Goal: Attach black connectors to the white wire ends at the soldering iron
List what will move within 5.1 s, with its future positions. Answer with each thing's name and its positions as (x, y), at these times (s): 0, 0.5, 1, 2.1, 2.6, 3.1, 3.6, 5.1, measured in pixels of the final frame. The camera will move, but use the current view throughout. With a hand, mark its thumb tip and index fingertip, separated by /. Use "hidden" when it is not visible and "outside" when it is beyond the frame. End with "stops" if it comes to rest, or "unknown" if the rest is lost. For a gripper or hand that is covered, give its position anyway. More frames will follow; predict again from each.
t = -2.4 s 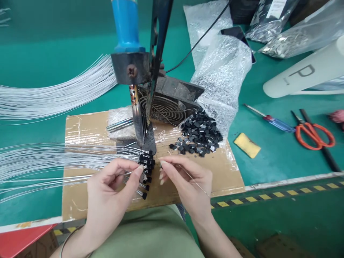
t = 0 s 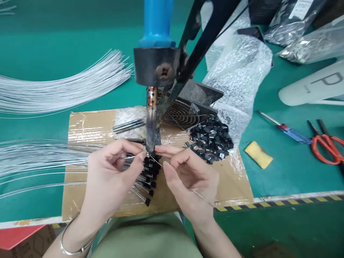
right hand: (163, 165)/(170, 176) (162, 165)/(169, 177) (163, 165)/(170, 177) (159, 166)/(165, 177) (159, 166)/(165, 177) (160, 165)/(164, 176) (160, 165)/(162, 176) (157, 165)/(157, 172)

